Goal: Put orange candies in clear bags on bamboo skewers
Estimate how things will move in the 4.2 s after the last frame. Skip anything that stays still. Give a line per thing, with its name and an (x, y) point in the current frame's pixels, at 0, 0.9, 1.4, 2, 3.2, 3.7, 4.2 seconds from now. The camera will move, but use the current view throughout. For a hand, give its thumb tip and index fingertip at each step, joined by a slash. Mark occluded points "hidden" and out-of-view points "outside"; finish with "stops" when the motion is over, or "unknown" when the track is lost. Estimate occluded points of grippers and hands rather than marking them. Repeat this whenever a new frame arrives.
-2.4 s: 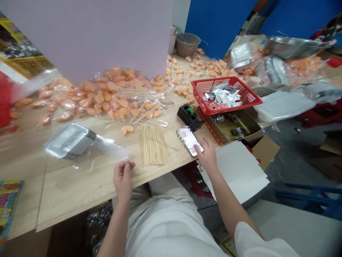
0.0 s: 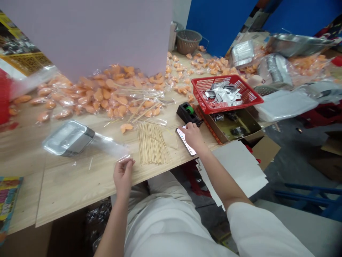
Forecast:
right hand: (189, 134)/(180, 129) (204, 145)/(197, 141) (203, 147)/(197, 143) (202, 147)/(197, 143) (197, 149)/(200, 138) (195, 143)/(198, 137) (184, 145)/(193, 136)

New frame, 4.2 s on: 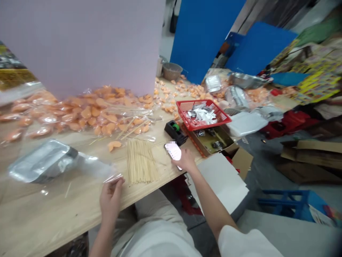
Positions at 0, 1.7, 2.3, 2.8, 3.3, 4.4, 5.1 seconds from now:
smartphone: (175, 153) (225, 184) (224, 181) (221, 185) stops
narrow clear plastic bag: (110, 176) (104, 155) (100, 184) (110, 177) (106, 184) (117, 187) (106, 184)
a few bamboo skewers: hidden hidden hidden hidden (155, 156) (129, 188) (187, 155)
left hand: (125, 178)/(122, 176) (116, 159)/(106, 155) (104, 175)/(99, 175) (114, 172)/(110, 171) (111, 179)/(113, 173) (125, 180)/(132, 180) (111, 175)/(113, 171)
right hand: (175, 159)/(183, 149) (224, 183)/(224, 184) (215, 182)/(219, 179) (174, 162)/(175, 162) (160, 161)/(160, 162) (128, 195)/(133, 201) (173, 153)/(169, 155)

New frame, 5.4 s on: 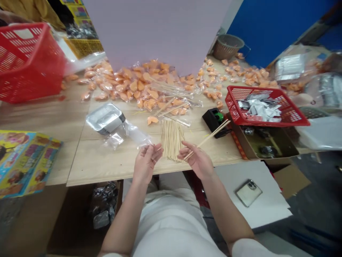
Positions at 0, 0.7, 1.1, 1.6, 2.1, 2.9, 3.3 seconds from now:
narrow clear plastic bag: (147, 149) (142, 148) (150, 150) (142, 148) (149, 156) (165, 178) (158, 175)
a few bamboo skewers: (207, 139) (171, 167) (167, 166) (167, 161) (153, 156) (165, 184) (157, 181)
left hand: (154, 145)/(153, 145) (147, 142)/(144, 144) (154, 147)/(153, 146) (161, 153)/(161, 151) (165, 156)/(169, 154) (172, 166)/(170, 158) (160, 156)/(162, 156)
right hand: (196, 144)/(187, 143) (180, 178)/(179, 186) (177, 176)/(176, 186) (182, 170)/(178, 163) (174, 165)/(174, 158) (169, 161)/(168, 161) (165, 152)/(165, 151)

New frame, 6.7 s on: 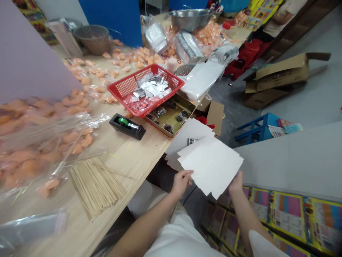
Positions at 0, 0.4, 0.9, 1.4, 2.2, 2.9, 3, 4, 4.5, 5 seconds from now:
white cardboard sheets: (212, 164) (205, 157) (202, 157) (200, 156) (198, 158) stops
narrow clear plastic bag: hidden (173, 198) (138, 217) (100, 248) outside (79, 245) (78, 243) outside (90, 244) outside
a few bamboo skewers: hidden (172, 202) (139, 223) (103, 252) hidden hidden hidden outside outside outside
left hand: (192, 174)/(194, 173) (185, 170)/(186, 171) (134, 197)/(138, 192) (84, 223)/(91, 212) (60, 249)/(69, 237) (77, 242)/(85, 236) (66, 248)/(76, 239) outside/(52, 250) (72, 242)/(81, 232) (72, 251)/(84, 238)
right hand: (234, 166)/(225, 164) (215, 160)/(217, 159) unknown

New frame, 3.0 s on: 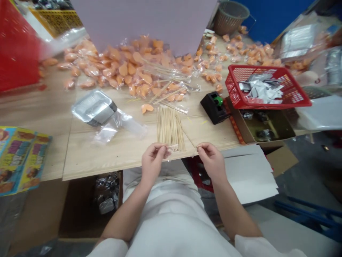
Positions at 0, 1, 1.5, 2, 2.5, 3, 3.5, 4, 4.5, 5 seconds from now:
narrow clear plastic bag: (168, 150) (165, 160) (182, 158) (175, 172) (175, 172) (177, 169) (172, 169) (200, 149) (135, 150) (62, 142)
a few bamboo skewers: hidden (164, 164) (169, 171) (175, 179) (175, 176) (176, 173) (170, 172) (200, 149) (135, 147) (63, 140)
left hand: (164, 147)/(165, 147) (163, 141)/(163, 140) (178, 146)/(179, 145) (176, 151)/(177, 151) (174, 149)/(178, 149) (178, 148)/(175, 145) (170, 170)/(169, 169) (141, 158)/(140, 151) (139, 149)/(129, 144) (79, 152)/(67, 150)
right hand: (200, 148)/(199, 148) (190, 168)/(189, 173) (183, 158)/(182, 148) (185, 149)/(177, 145) (187, 151)/(176, 149) (186, 143)/(183, 133) (176, 155)/(173, 146) (207, 148)/(199, 143) (170, 169)/(165, 160) (166, 159)/(161, 154)

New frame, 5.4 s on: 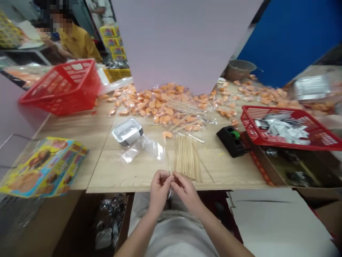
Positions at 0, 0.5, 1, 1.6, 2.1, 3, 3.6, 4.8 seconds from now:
narrow clear plastic bag: (169, 166) (190, 111) (190, 102) (195, 104) (195, 104) hidden hidden hidden
a few bamboo skewers: (169, 164) (190, 111) (190, 102) (195, 104) (195, 104) hidden hidden hidden
stack of foil trays: (127, 132) (127, 132) (127, 132) (127, 132) (127, 132) (127, 132) (127, 132) (117, 137)
stack of narrow clear bags: (153, 148) (153, 148) (153, 148) (153, 148) (153, 148) (153, 148) (148, 147) (147, 141)
crinkled clear plastic bag: (130, 153) (130, 153) (130, 153) (130, 153) (130, 153) (136, 151) (145, 153) (154, 148)
clear packet of bamboo skewers: (192, 136) (192, 136) (192, 136) (192, 136) (195, 125) (190, 116) stops
left hand: (172, 177)/(168, 179) (174, 154)/(174, 150) (180, 123)/(180, 119) (186, 107)/(190, 99) (155, 156)/(158, 150) (135, 159)/(128, 153) (135, 166)/(136, 159) (125, 149)/(122, 138)
right hand: (172, 183)/(169, 176) (201, 112)/(199, 114) (202, 105)/(199, 105) (208, 128)/(207, 124) (208, 129)/(206, 130) (184, 123)/(181, 118) (151, 155)/(153, 149) (162, 150)/(159, 149)

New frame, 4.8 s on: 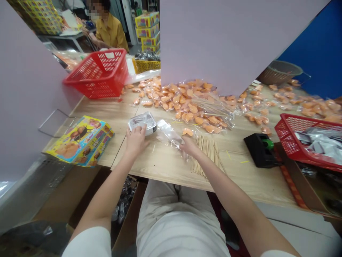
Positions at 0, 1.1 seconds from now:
stack of foil trays: (142, 124) (139, 134)
stack of narrow clear bags: (170, 133) (163, 158)
crinkled clear plastic bag: (175, 141) (163, 166)
left hand: (148, 137)/(146, 126) (139, 145)/(141, 138)
right hand: (182, 145)/(179, 143) (159, 133)/(153, 130)

